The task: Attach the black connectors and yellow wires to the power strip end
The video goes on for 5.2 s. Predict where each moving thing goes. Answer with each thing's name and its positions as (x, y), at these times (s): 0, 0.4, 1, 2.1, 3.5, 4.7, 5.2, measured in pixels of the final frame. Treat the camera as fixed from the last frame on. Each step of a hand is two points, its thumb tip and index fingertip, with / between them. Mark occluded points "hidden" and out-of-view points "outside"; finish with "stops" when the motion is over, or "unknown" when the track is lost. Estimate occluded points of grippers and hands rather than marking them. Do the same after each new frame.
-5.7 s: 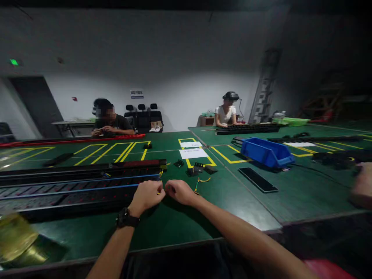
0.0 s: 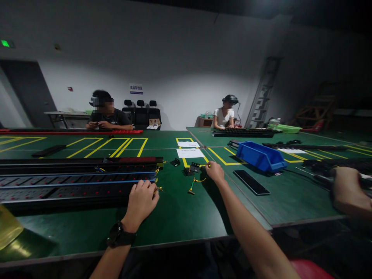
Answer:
black connector bracket: (188, 171) (188, 171) (188, 171) (180, 175) (164, 188) (160, 187) (160, 187)
right hand: (207, 166)/(206, 166) (190, 167)/(188, 167) (200, 168)/(199, 168) (181, 174)/(184, 176) (166, 191)/(161, 186) (163, 189)/(158, 185) (163, 189)/(158, 185)

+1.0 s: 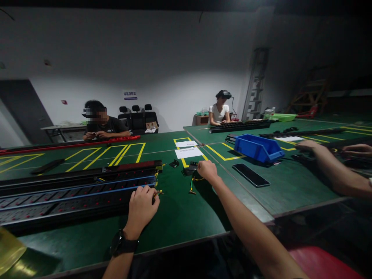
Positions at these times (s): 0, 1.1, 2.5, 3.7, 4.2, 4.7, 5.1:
black connector bracket: (187, 171) (180, 177) (165, 191) (160, 191) stops
right hand: (199, 167)/(198, 168) (181, 176)/(185, 177) (167, 194)/(162, 190) (164, 193)/(159, 189) stops

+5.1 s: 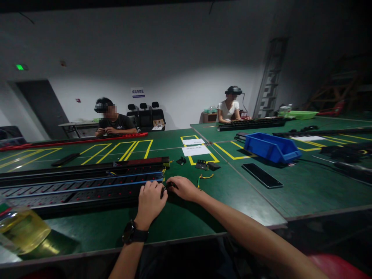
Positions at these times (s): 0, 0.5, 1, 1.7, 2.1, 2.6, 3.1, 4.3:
short yellow wire: (199, 183) (199, 183) (198, 185) (188, 179) (178, 172) (177, 172) (169, 171) (164, 171)
left hand: (164, 190)/(162, 191) (164, 190)/(163, 191) (165, 190)/(163, 190) (161, 184)/(160, 178) (171, 178)/(172, 173) (174, 170)/(174, 173) (162, 169)/(162, 172) (161, 174)/(162, 174)
right hand: (171, 189)/(166, 185) (172, 186)/(166, 179) (200, 183)/(196, 183) (190, 176)/(189, 178) (180, 172)/(180, 173) (179, 172)/(178, 173) (179, 175)/(179, 176) (180, 180)/(179, 180)

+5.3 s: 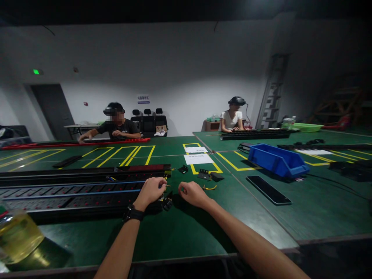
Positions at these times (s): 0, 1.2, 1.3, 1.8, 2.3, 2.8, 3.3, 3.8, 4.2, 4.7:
black connector plate: (217, 177) (207, 164) (194, 169) (171, 186) (168, 189) (167, 189) (169, 188) (168, 191) stops
right hand: (182, 191)/(180, 191) (211, 165)/(212, 163) (198, 169)/(198, 168) (175, 187)/(174, 185) (172, 183)/(166, 186) (170, 186)/(164, 184) (173, 182)/(169, 184) (211, 170)/(211, 166) (209, 174)/(209, 177) (194, 180)/(191, 177)

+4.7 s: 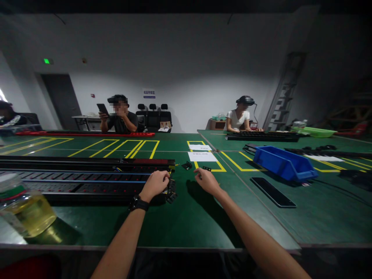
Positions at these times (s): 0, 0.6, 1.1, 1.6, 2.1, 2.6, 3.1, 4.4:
right hand: (197, 176)/(194, 174) (193, 179)/(191, 177) (192, 181)/(190, 180) (190, 183)/(187, 182) (189, 189)/(183, 188) (188, 190)/(184, 192) (188, 187)/(184, 186) (185, 186)/(186, 186)

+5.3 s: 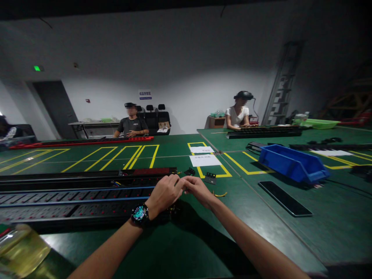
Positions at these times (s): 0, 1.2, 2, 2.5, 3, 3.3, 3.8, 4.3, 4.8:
left hand: (182, 188)/(183, 185) (168, 177)/(168, 178) (170, 178)/(170, 180) (170, 179)/(171, 180) (172, 180)/(173, 179) stops
right hand: (181, 181)/(178, 185) (180, 181)/(173, 179) (180, 186)/(173, 180) (179, 187)/(172, 179) (181, 190)/(171, 178) (181, 190)/(174, 177) (181, 194)/(173, 179) stops

